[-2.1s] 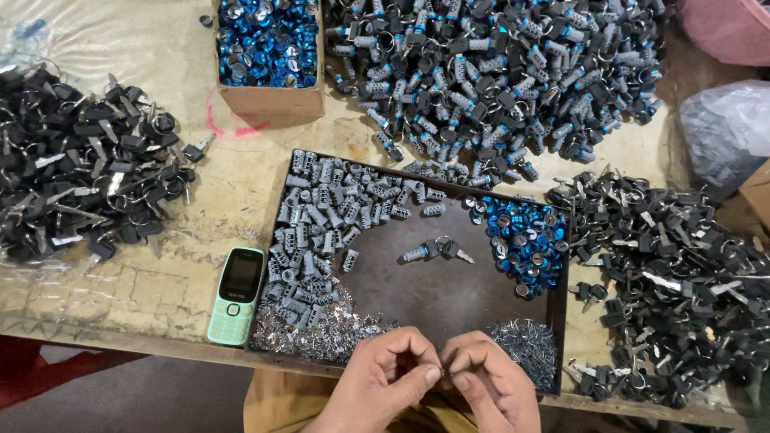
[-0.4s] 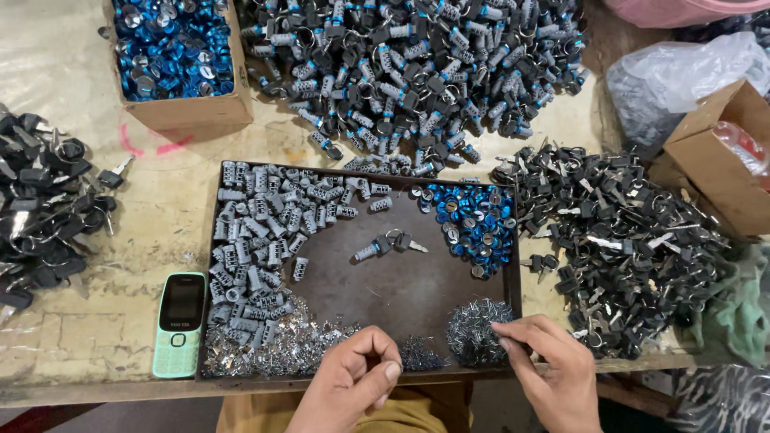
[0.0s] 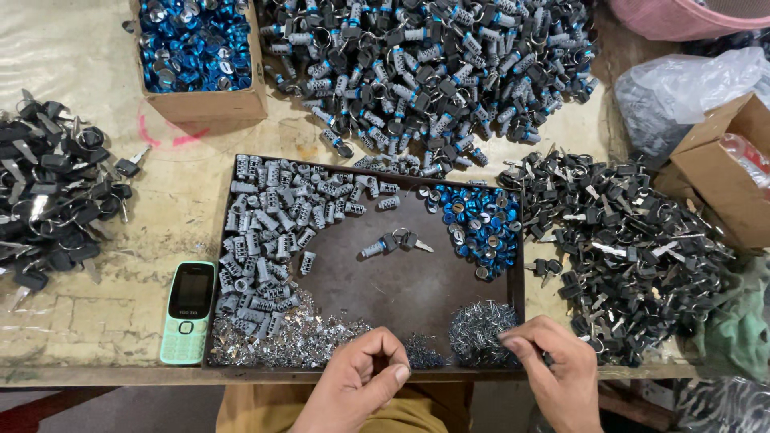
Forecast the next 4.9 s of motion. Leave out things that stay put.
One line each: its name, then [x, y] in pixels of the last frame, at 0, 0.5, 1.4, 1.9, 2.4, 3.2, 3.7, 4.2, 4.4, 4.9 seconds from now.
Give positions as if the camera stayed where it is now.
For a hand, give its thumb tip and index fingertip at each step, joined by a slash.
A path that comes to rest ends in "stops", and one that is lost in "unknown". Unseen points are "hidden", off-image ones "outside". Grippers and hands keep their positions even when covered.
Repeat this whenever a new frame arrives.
grey lock cylinder: hidden hidden hidden hidden hidden [375, 345] [381, 369] [383, 365] [383, 359] [381, 357]
left hand: [405, 371]/[398, 371] [412, 373]/[406, 375] [381, 362]/[377, 364] [379, 368]/[373, 369] [338, 357]/[332, 359] [336, 353]/[330, 354] [362, 372]/[351, 373] [376, 369]/[362, 370] [375, 372]/[371, 356] [354, 349]/[346, 347]
right hand: [512, 335]/[510, 332] [448, 363]/[454, 360] [395, 375]/[400, 368] [394, 384]/[407, 374] [376, 299]/[379, 279] [384, 352]/[381, 323] [385, 373]/[376, 349] [394, 366]/[389, 348] [376, 372]/[393, 348] [450, 237]/[455, 226]

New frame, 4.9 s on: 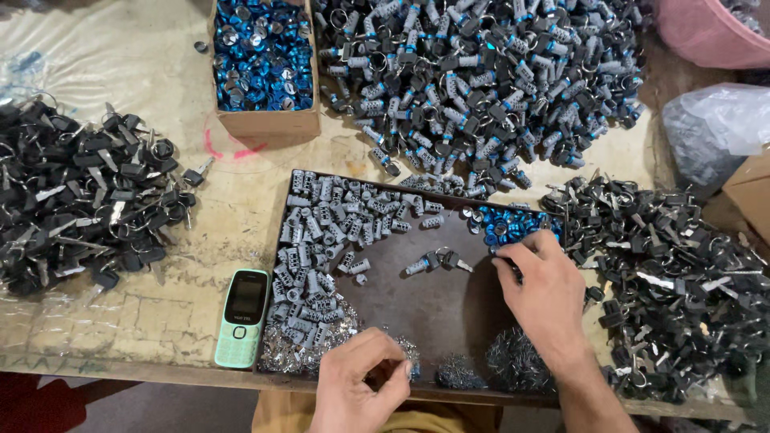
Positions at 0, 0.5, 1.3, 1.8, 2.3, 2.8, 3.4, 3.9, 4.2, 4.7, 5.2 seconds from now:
black keys on a ring with lock cylinder: [438, 260] [438, 260] [438, 260] [438, 260] [437, 258] [419, 352] hidden hidden hidden hidden hidden
grey lock cylinder: [432, 377] [429, 376] [439, 385] [417, 390] [387, 361] [400, 356] [410, 372] [419, 387] hidden hidden hidden
shiny blue lock cap: hidden [435, 374] [441, 376] [420, 385] [395, 355] [405, 351] [420, 363] [431, 374] [434, 390] hidden hidden
left hand: [404, 366]/[397, 363] [428, 370]/[412, 368] [430, 397]/[420, 387] [421, 397]/[410, 336] [386, 359]/[394, 350] [404, 357]/[407, 344] [421, 383]/[421, 379] [418, 386]/[425, 370] [438, 402]/[428, 384] [392, 405]/[372, 339] [334, 356]/[333, 344]
right hand: [499, 261]/[505, 251] [433, 395]/[435, 360] [454, 390]/[444, 359] [439, 420]/[429, 383] [452, 275]/[460, 247] [427, 350]/[434, 338] [435, 355]/[432, 328] [440, 352]/[429, 319] [441, 357]/[439, 326] [436, 419]/[437, 402] [412, 347]/[382, 337]

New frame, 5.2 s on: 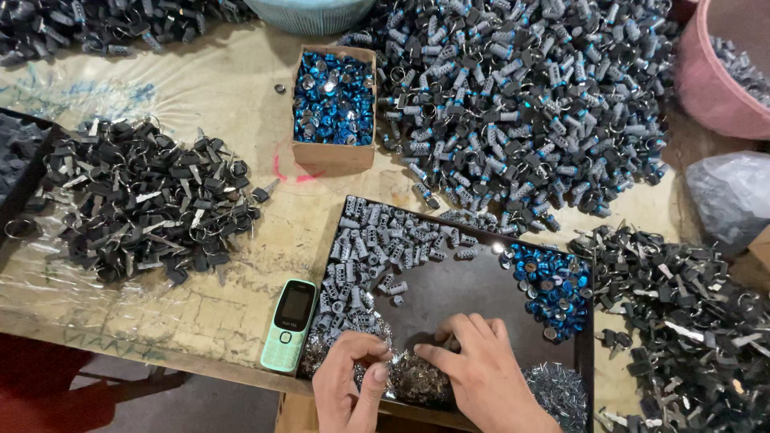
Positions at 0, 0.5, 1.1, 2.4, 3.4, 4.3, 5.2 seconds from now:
left hand: [382, 361]/[379, 351] [426, 379]/[418, 371] [438, 384]/[434, 386] [434, 382]/[428, 384] [443, 389]/[432, 388] [474, 395]/[465, 395] [478, 400]/[471, 400]
right hand: [448, 364]/[422, 351] [447, 378]/[452, 368] [524, 383]/[525, 366] [499, 367]/[502, 356] [519, 349]/[522, 341] [512, 381]/[512, 376] [489, 405]/[489, 397]

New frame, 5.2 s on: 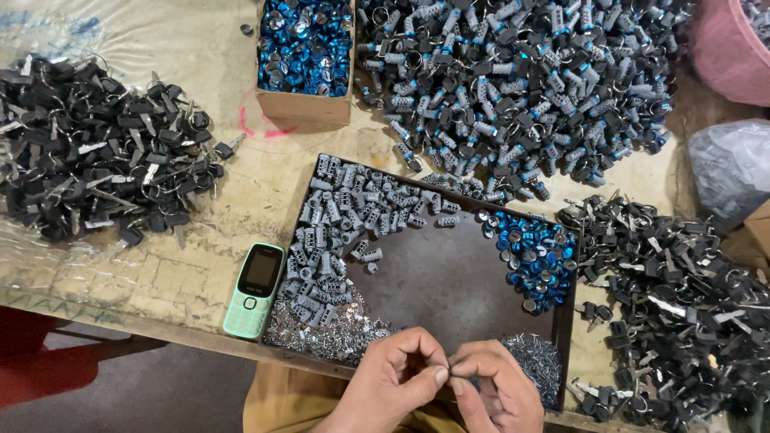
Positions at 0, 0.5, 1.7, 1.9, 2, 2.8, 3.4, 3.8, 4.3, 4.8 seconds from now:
left hand: [444, 373]/[438, 372] [443, 369]/[437, 374] [451, 371]/[446, 371] [453, 376]/[445, 375] [466, 385]/[457, 383] [473, 371]/[471, 375] [505, 380]/[499, 382] [539, 387]/[530, 390] [556, 382]/[549, 383] [446, 339]/[436, 346]
right hand: [457, 377]/[457, 369] [458, 378]/[460, 370] [569, 373]/[571, 367] [576, 367]/[573, 370] [560, 373]/[555, 375] [489, 378]/[495, 375] [506, 394]/[519, 389] [531, 401]/[546, 396] [553, 397]/[570, 395] [496, 300]/[503, 272]

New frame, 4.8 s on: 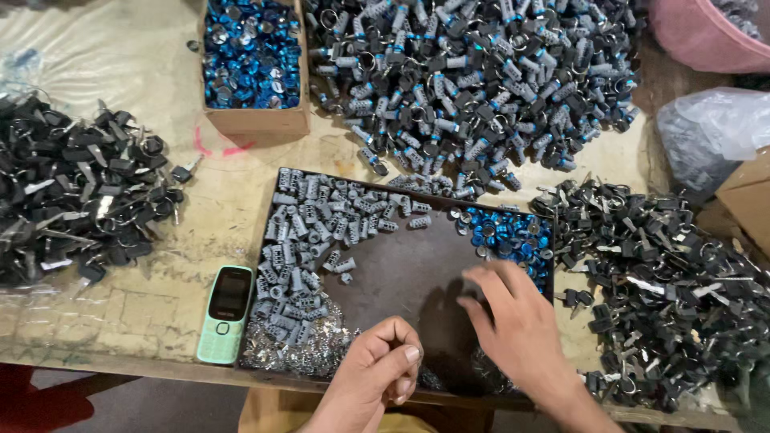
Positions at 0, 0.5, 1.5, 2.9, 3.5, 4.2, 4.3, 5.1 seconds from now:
grey lock cylinder: hidden [356, 242] [423, 373] [409, 365] [407, 397] [402, 342] [411, 349] [394, 366]
black-headed keys on a ring: hidden hidden hidden hidden hidden [610, 329] [534, 377] [437, 379]
left hand: [418, 347]/[410, 355] [358, 339]/[352, 345] [407, 376]/[393, 375] [404, 378]/[395, 367] [414, 400]/[414, 335] [415, 344]/[412, 335] [412, 352]/[418, 342] [400, 378]/[408, 361]
right hand: [466, 302]/[470, 273] [367, 255]/[363, 238] [428, 374]/[430, 358] [426, 364]/[412, 346] [406, 422]/[411, 377] [603, 336]/[619, 336] [542, 377]/[546, 359] [437, 377]/[433, 369]

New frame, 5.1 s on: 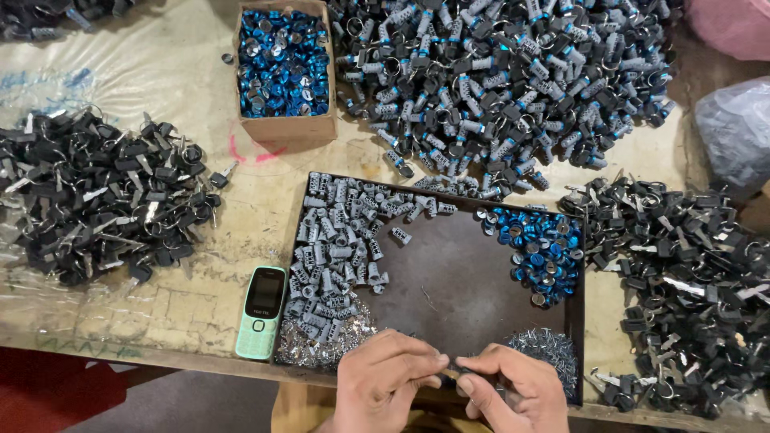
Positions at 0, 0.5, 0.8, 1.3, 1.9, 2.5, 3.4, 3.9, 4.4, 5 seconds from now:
grey lock cylinder: [425, 364] [413, 376] [413, 378] [411, 371] [414, 377] hidden hidden hidden hidden hidden
shiny blue lock cap: [434, 364] [424, 376] [421, 378] [420, 371] [420, 373] [428, 388] [436, 395] [435, 394] [420, 379] [429, 392]
black-headed keys on a ring: [467, 379] [459, 382] [453, 391] [451, 381] [486, 359] [490, 379] [491, 371] [491, 371] [468, 402] [484, 377]
left hand: [431, 377]/[440, 359] [428, 389]/[418, 359] [418, 381]/[418, 363] [420, 377]/[421, 354] [405, 363]/[421, 372] [416, 374]/[429, 379] [423, 379]/[441, 394] [419, 376]/[437, 391] [410, 374]/[420, 371] [418, 376]/[427, 385]
right hand: [467, 377]/[463, 369] [461, 375]/[457, 372] [452, 386]/[449, 378] [450, 371]/[448, 375] [472, 371]/[469, 335] [423, 399]/[435, 369] [422, 404]/[444, 378] [427, 403]/[444, 380] [428, 403]/[434, 353] [433, 395]/[432, 370]

